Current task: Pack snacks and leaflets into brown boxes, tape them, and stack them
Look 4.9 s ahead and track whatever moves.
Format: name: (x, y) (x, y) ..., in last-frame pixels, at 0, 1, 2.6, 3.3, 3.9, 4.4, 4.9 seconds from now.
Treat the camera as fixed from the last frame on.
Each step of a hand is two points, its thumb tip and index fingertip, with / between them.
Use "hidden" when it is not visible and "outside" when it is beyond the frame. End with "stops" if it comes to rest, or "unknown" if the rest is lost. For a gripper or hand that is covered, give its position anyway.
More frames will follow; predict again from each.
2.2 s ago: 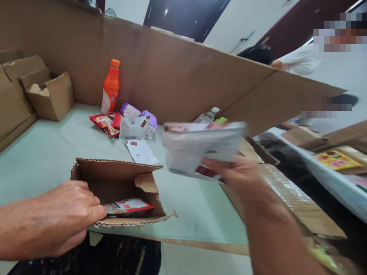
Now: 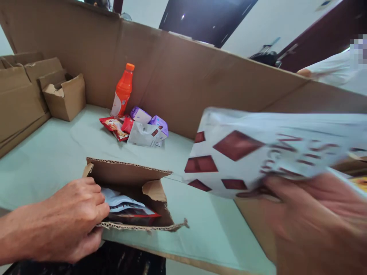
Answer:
brown cardboard box with torn flaps: (131, 196) (122, 199) (162, 197) (201, 178) (202, 174) (223, 154) (229, 152)
white snack pouch with brown diamonds: (270, 153) (110, 194) hidden hidden hidden hidden hidden
left hand: (96, 223)/(95, 231) (65, 216)/(70, 188) (126, 186)/(139, 177) (148, 189)/(158, 174) (143, 193)/(153, 189) (141, 193)/(151, 193) (141, 200)/(150, 196)
right hand: (250, 171)/(249, 165) (151, 171)/(137, 167) (186, 229)/(177, 200) (221, 200)/(221, 184) (218, 180)/(224, 170) (231, 155)/(242, 154) (233, 152)/(250, 150)

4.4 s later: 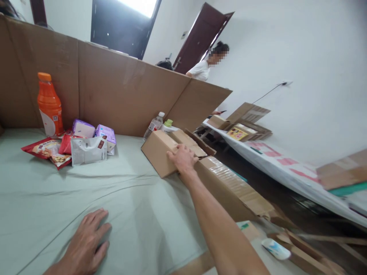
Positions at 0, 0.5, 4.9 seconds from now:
left hand: (99, 239)/(111, 230) (102, 247)/(112, 234) unknown

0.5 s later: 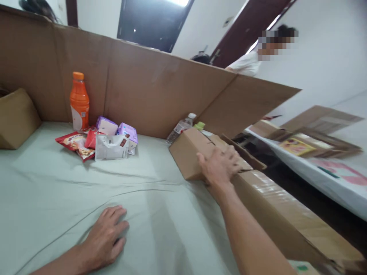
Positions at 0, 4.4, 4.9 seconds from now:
left hand: (117, 238)/(127, 229) outside outside

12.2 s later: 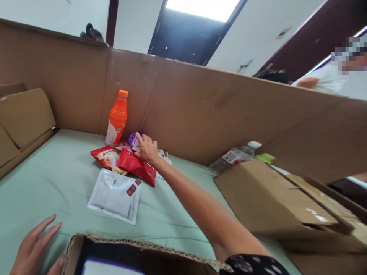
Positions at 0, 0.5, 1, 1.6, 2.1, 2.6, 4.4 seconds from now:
small taped brown cardboard box: (143, 258) (143, 258) (143, 258) (139, 273) (140, 272) outside outside
purple tissue pack: (135, 141) (228, 154) hidden outside outside outside hidden
right hand: (136, 152)/(137, 134) (251, 160)/(241, 131) unknown

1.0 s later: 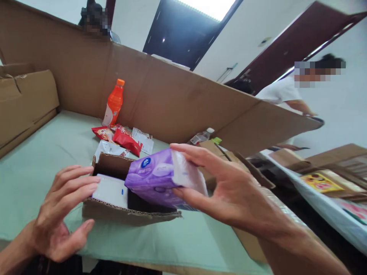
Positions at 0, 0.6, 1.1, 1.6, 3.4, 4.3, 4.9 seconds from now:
small taped brown cardboard box: (129, 195) (125, 192) (128, 193) (129, 191) (122, 191) (235, 213) (232, 205)
purple tissue pack: (165, 179) (141, 197) (144, 194) (144, 194) hidden hidden hidden
right hand: (175, 184)/(165, 149) (141, 203)/(131, 185) (151, 173)/(141, 167) (156, 167)/(148, 167) (148, 222)/(145, 186) (255, 231)/(265, 230) (129, 197)/(127, 185)

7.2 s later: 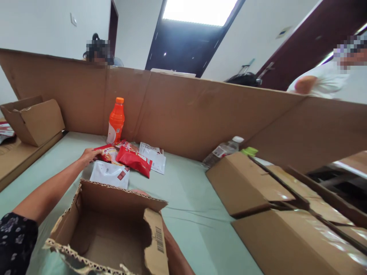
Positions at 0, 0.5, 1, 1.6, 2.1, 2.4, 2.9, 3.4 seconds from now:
red and yellow walnut snack bag: (107, 154) (75, 139) (82, 148) (156, 174) (107, 260) (109, 259) (108, 260) outside
left hand: (102, 148)/(100, 149) (61, 127)/(61, 128) (48, 124)/(43, 118) unknown

